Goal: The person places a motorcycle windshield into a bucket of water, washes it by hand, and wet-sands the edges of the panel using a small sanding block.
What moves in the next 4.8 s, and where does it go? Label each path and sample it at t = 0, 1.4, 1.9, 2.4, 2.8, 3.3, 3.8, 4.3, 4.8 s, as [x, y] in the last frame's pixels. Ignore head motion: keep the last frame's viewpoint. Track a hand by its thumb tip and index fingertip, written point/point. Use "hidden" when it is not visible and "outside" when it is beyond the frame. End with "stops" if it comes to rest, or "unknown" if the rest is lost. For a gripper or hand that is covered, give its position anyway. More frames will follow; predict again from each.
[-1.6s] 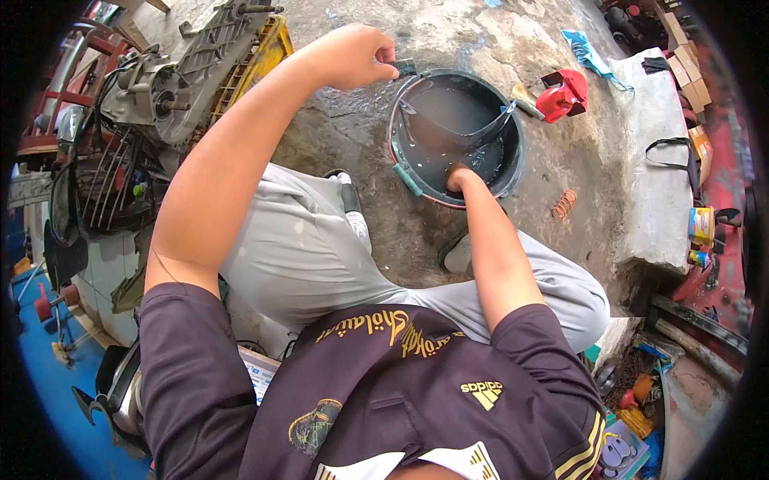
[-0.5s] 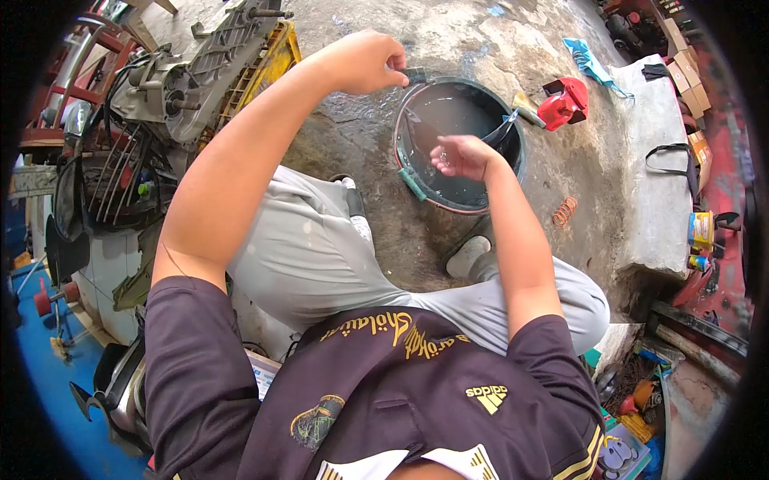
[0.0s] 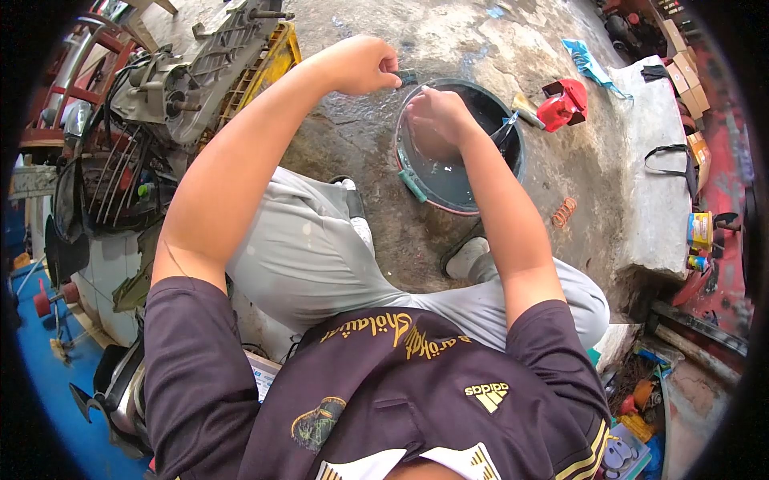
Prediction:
black windshield panel with blue edges: [447, 144] [518, 100] [486, 134] [486, 145] [501, 154] stops
small dark sanding block: [406, 78] [436, 64] [431, 81] [429, 93] [448, 88] [452, 103] [461, 108] [467, 101] [476, 96]
left hand: [398, 86]/[387, 71] [427, 69]/[418, 55] [422, 84]/[416, 70] [419, 97]/[414, 86] [438, 93]/[431, 82] [441, 109]/[438, 98] [450, 109]/[445, 101] [460, 100]/[454, 91] [470, 95]/[465, 86]
right hand: [424, 87]/[412, 101] [546, 93]/[545, 98] [513, 118]/[511, 128] [502, 129]/[501, 140] [507, 103]/[506, 103] [468, 111]/[465, 102] [470, 110]/[469, 107] [476, 103]/[473, 96] [477, 104]/[474, 97]

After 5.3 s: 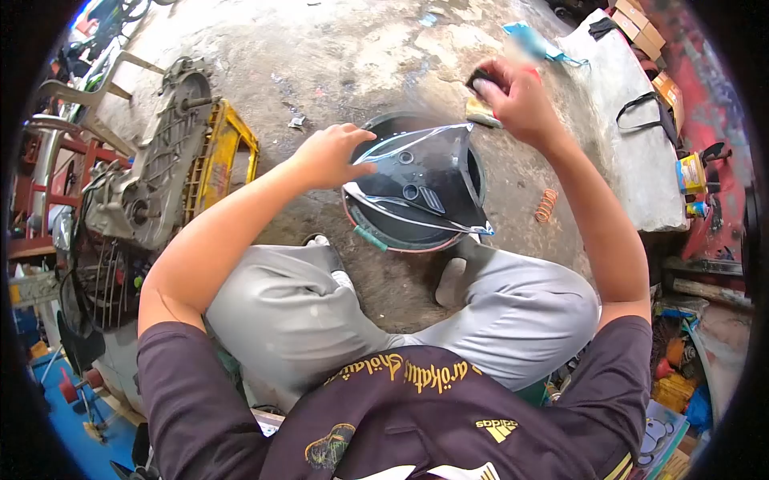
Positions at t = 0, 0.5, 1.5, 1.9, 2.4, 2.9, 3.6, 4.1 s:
black windshield panel with blue edges: [423, 178] [431, 167] [464, 76] [452, 141] [434, 160] [472, 93] [408, 129] [404, 127]
small dark sanding block: [478, 80] [488, 139] [636, 131] [673, 179] [593, 188] [597, 182] [576, 222] [443, 168]
left hand: [369, 171]/[370, 135] [404, 183]/[387, 136] [393, 94]/[394, 81] [416, 182]/[427, 171] [375, 160]/[375, 144] [406, 96]/[399, 85] [368, 194]/[360, 191] [365, 203]/[358, 196]
right hand: [478, 86]/[475, 80] [483, 140]/[482, 139] [637, 134]/[634, 130] [674, 184]/[669, 174] [595, 188]/[590, 174] [599, 180]/[593, 170] [576, 224]/[573, 210] [441, 181]/[441, 168]

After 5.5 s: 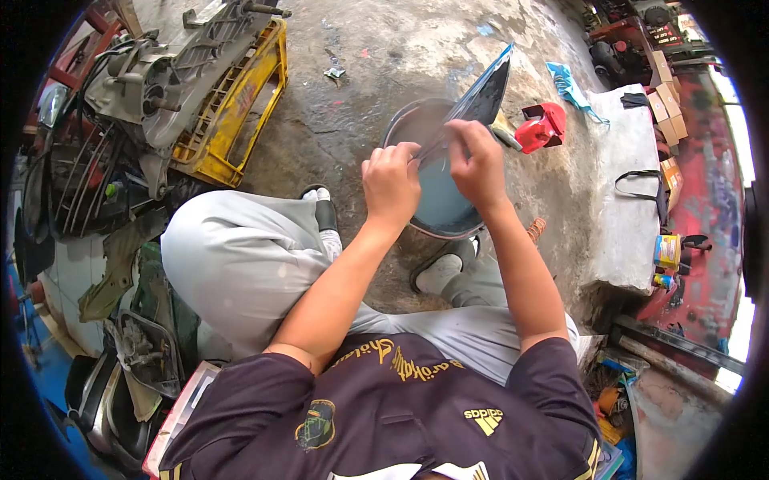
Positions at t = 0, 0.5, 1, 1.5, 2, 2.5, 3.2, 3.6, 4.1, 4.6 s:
black windshield panel with blue edges: [472, 106] [427, 138] [428, 174] [427, 167] [430, 160] [423, 169] [459, 164] stops
small dark sanding block: [452, 132] [453, 148] [482, 145] [465, 172] [452, 170] [493, 174] [503, 218] [495, 222] [488, 217] [489, 222]
left hand: [415, 162]/[415, 148] [414, 194]/[403, 188] [398, 208]/[384, 186] [436, 205]/[419, 179] [435, 178]/[426, 113] [411, 159]/[429, 127] [460, 168]/[455, 146] [456, 167]/[459, 149] unknown
right hand: [449, 138]/[450, 127] [448, 151]/[449, 141] [478, 144]/[480, 138] [459, 169]/[460, 166] [448, 168]/[450, 162] [487, 184]/[484, 173] [501, 219]/[502, 214] [491, 222]/[492, 215] [485, 218]/[486, 211] [486, 221]/[486, 214]

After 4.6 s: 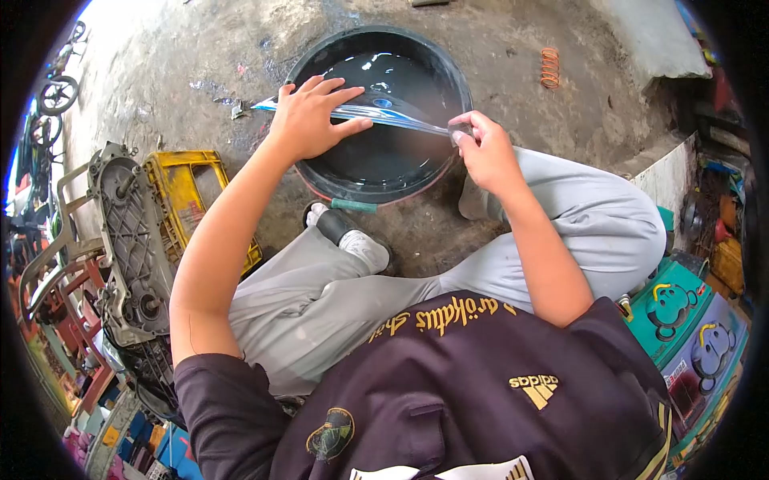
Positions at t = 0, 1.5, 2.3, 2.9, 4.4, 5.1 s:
black windshield panel with blue edges: [364, 113] [380, 113] stops
small dark sanding block: [460, 132] [482, 134] [471, 134] [471, 134] [467, 133] [467, 127]
left hand: [362, 124]/[357, 88] [399, 127]/[383, 94] [423, 136]/[399, 97] stops
right hand: [455, 135]/[450, 125] [476, 138]/[478, 130] [467, 138]/[465, 134] [466, 135]/[463, 132] [462, 137]/[458, 130] [460, 132]/[461, 122]

